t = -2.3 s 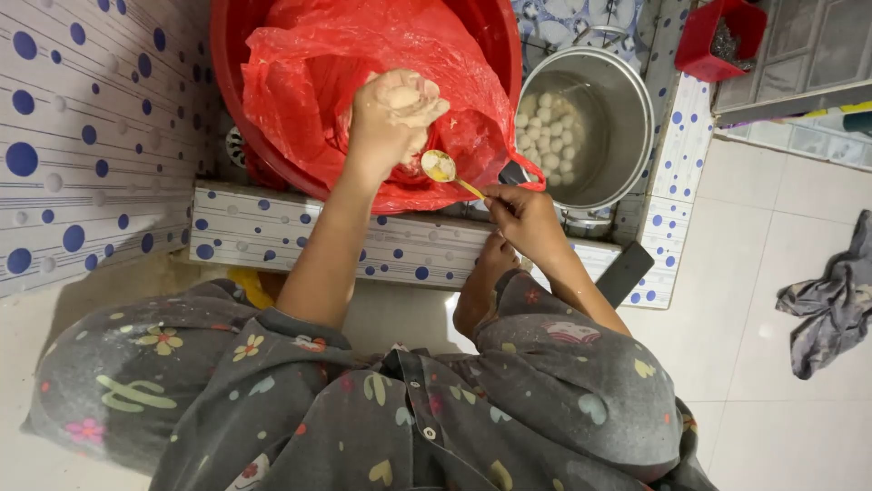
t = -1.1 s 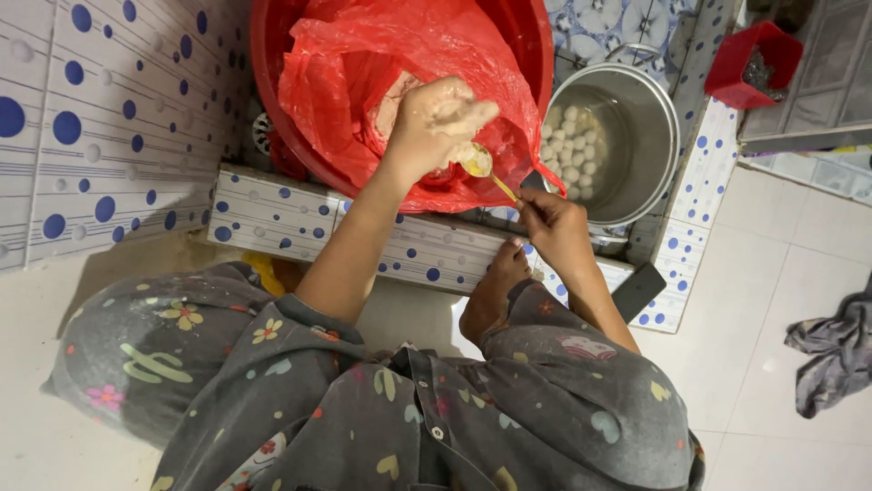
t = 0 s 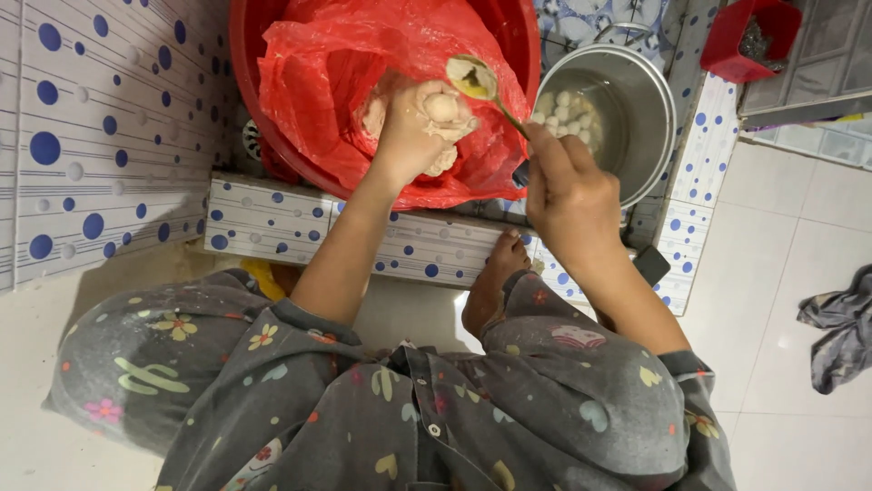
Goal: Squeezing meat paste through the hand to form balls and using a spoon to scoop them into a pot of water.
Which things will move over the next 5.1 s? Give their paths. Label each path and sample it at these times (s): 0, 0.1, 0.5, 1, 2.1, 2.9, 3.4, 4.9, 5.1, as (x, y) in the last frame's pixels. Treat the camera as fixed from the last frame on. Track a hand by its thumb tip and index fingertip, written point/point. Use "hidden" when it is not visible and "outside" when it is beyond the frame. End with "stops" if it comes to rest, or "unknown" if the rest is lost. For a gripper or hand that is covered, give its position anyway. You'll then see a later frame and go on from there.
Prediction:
gold spoon: (490, 94) (482, 94) (466, 120) (572, 114) (476, 169) (475, 188) (462, 195) (523, 118) (507, 104)
handful of meat paste: (441, 120) (435, 120) (432, 126) (428, 114) (455, 126) (413, 103) (426, 105) (438, 113) (442, 116)
meatball: hidden (432, 105) (436, 111) (562, 90) hidden hidden hidden hidden hidden
left hand: (475, 131)/(462, 105) (473, 124)/(439, 96) (453, 129)/(458, 111) (436, 115)/(431, 132) (457, 140)/(477, 102) (429, 118)/(403, 78) (441, 102)/(449, 93) (475, 122)/(463, 94) (483, 130)/(464, 106)
right hand: (547, 154)/(531, 128) (539, 154)/(523, 128) (507, 165)/(495, 143) (590, 145)/(585, 138) (503, 185)/(494, 175) (512, 211)/(503, 202) (500, 214)/(487, 205) (556, 162)/(551, 146) (554, 158)/(544, 133)

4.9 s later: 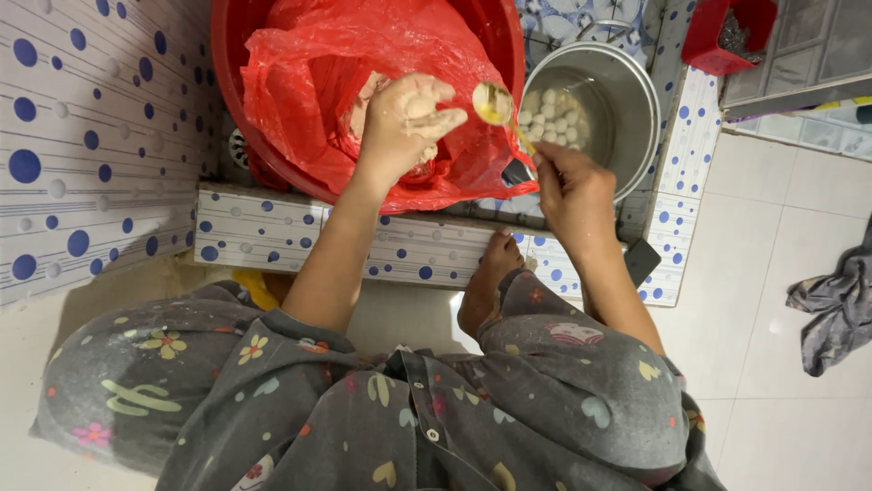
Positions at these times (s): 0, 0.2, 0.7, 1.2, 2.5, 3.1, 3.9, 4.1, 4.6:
gold spoon: (505, 117) (489, 104) (455, 131) (560, 118) (444, 166) (435, 134) (437, 133) (497, 115) (503, 118)
handful of meat paste: (421, 115) (425, 118) (420, 128) (414, 119) (407, 125) (414, 117) (412, 108) (402, 103) (421, 107)
meatball: hidden (426, 109) (425, 118) (545, 95) hidden hidden hidden hidden hidden
left hand: (458, 123)/(445, 95) (467, 130)/(446, 107) (443, 130)/(439, 125) (432, 124)/(429, 117) (419, 102)/(404, 95) (395, 74)/(423, 95) (403, 77)/(410, 83) (413, 72)/(410, 69) (467, 121)/(421, 125)
right hand: (540, 160)/(534, 144) (538, 156)/(526, 131) (486, 165)/(477, 155) (572, 143)/(569, 137) (479, 190)/(466, 180) (498, 188)/(469, 151) (511, 180)/(476, 154) (522, 164)/(519, 145) (525, 167)/(523, 150)

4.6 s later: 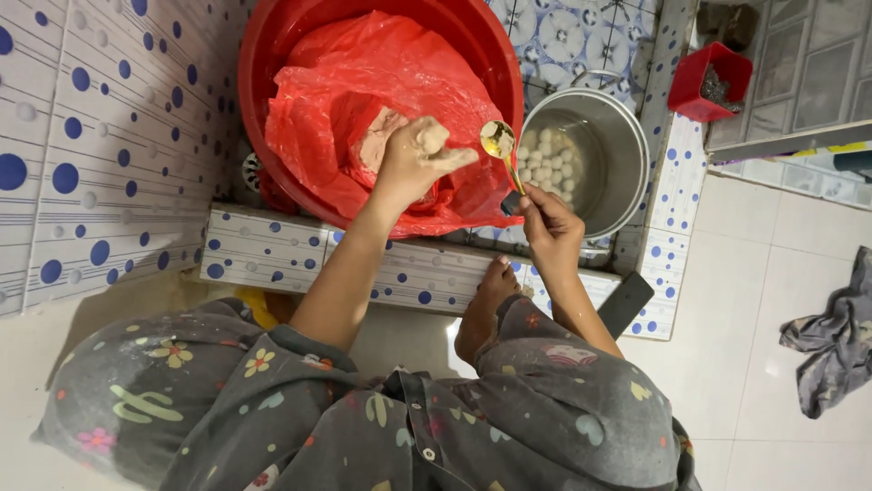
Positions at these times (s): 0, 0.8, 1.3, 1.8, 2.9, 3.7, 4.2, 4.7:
gold spoon: (504, 154) (504, 156) (504, 155) (505, 157) (480, 133) (526, 154) (576, 167) (472, 202)
handful of meat paste: (429, 142) (431, 142) (430, 142) (431, 149) (435, 149) (419, 153) (423, 151) (448, 162)
meatball: hidden hidden hidden hidden (434, 145) (513, 131) hidden hidden
left hand: (471, 155)/(429, 158) (461, 143)/(444, 144) (467, 151)/(449, 131) (457, 130)/(452, 142) (462, 164)/(449, 143) (437, 160)/(432, 158) (441, 156)/(425, 160) (448, 176)/(472, 143)
right hand: (523, 199)/(522, 183) (523, 199)/(520, 183) (522, 197)/(520, 183) (522, 198)/(520, 183) (528, 188)/(515, 169) (552, 188)/(543, 173) (582, 188)/(578, 179) (495, 215)/(482, 205)

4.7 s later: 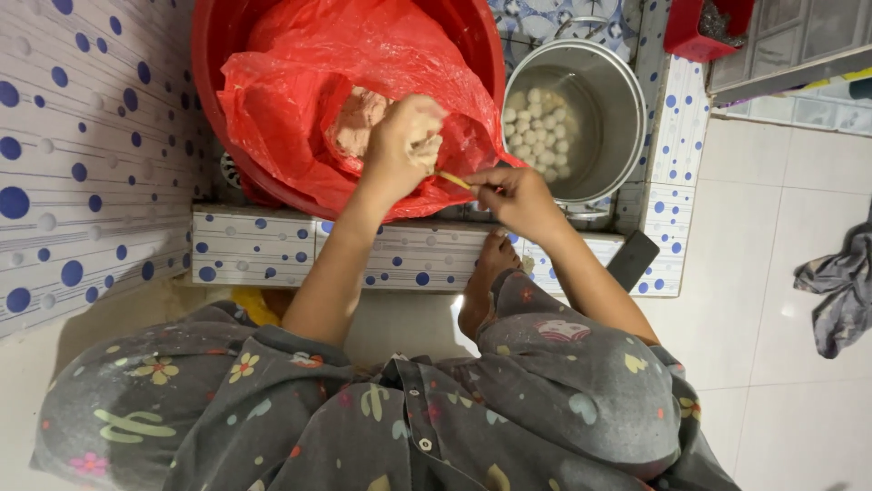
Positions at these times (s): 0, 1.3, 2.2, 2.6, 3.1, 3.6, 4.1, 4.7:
gold spoon: (452, 179) (449, 143) (466, 135) (467, 135) (467, 135) (476, 115) (428, 121) (513, 119)
handful of meat paste: (421, 139) (380, 119) (386, 117) (381, 122) (388, 126) (394, 124) (399, 137) (373, 123)
meatball: hidden hidden hidden hidden hidden hidden (396, 125) (497, 96)
left hand: (423, 154)/(443, 116) (392, 123)/(384, 96) (414, 127)/(402, 106) (390, 87)/(397, 129) (424, 126)/(385, 143) (436, 132)/(418, 101) (412, 131)/(411, 131) (380, 131)/(374, 120)
right hand: (477, 190)/(463, 181) (483, 179)/(476, 161) (493, 176)/(488, 161) (494, 176)/(489, 161) (494, 176)/(489, 161) (505, 161)/(503, 144) (482, 168)/(467, 147) (537, 155)/(530, 140)

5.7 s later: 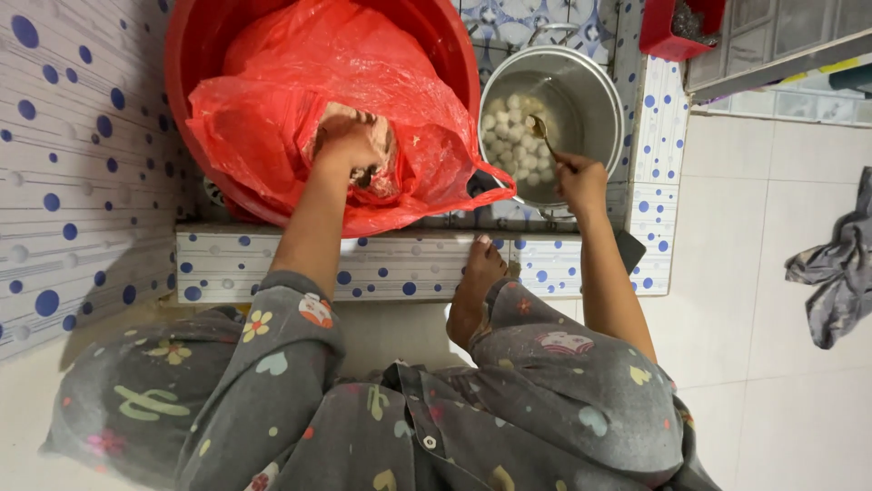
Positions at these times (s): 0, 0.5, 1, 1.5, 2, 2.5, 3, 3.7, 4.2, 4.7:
gold spoon: (544, 136) (541, 131) (512, 133) (415, 238) (440, 233) (453, 195) (459, 181) (458, 181) (476, 147) (411, 111)
handful of meat paste: (362, 147) (358, 146) (355, 158) (329, 141) (359, 147) (355, 149) (364, 146) (360, 142) (360, 141) (377, 144)
left hand: (378, 162)/(363, 142) (357, 171)/(346, 142) (389, 187)/(375, 157) (331, 121)/(339, 108) (346, 129)/(362, 144) (359, 142)/(332, 111) (388, 133)/(373, 105) (390, 124)/(376, 103) (359, 99)/(369, 138) (400, 132)/(388, 117)
right hand: (561, 167)/(556, 159) (561, 165)/(557, 156) (529, 186)/(530, 167) (464, 259)/(448, 250) (488, 257)/(472, 245) (489, 229)/(479, 216) (491, 218)/(482, 203) (489, 219)/(483, 203) (506, 193)/(500, 175) (471, 157)/(450, 139)

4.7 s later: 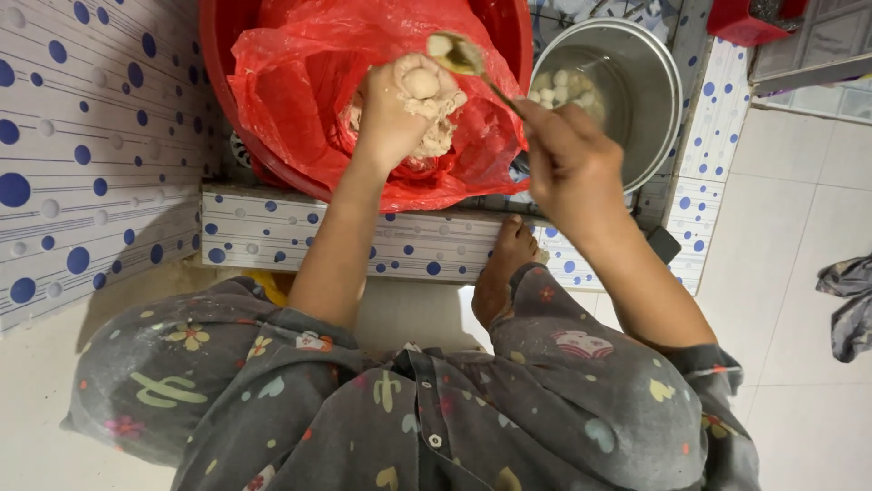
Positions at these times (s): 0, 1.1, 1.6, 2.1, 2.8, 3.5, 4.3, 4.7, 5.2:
gold spoon: (477, 71) (585, 101) (590, 104) (469, 126) (448, 103) (463, 146) (481, 132) (455, 171) (464, 170)
handful of meat paste: (426, 106) (417, 102) (418, 105) (425, 101) (416, 135) (428, 105) (385, 109) (405, 112) (418, 124)
meatball: (421, 83) (569, 74) hidden hidden hidden hidden hidden hidden hidden
left hand: (453, 95)/(442, 77) (412, 106)/(423, 106) (418, 108)/(423, 107) (422, 102)/(429, 70) (437, 54)/(414, 66) (423, 53)/(433, 48) (401, 88)/(382, 75) (374, 47)/(392, 98) (453, 105)/(430, 110)
right hand: (535, 128)/(518, 106) (600, 132)/(594, 117) (606, 136)/(592, 126) (512, 165)/(494, 146) (511, 141)/(493, 121) (500, 172)/(488, 159) (528, 168)/(510, 148) (497, 199)/(481, 183) (501, 196)/(486, 180)

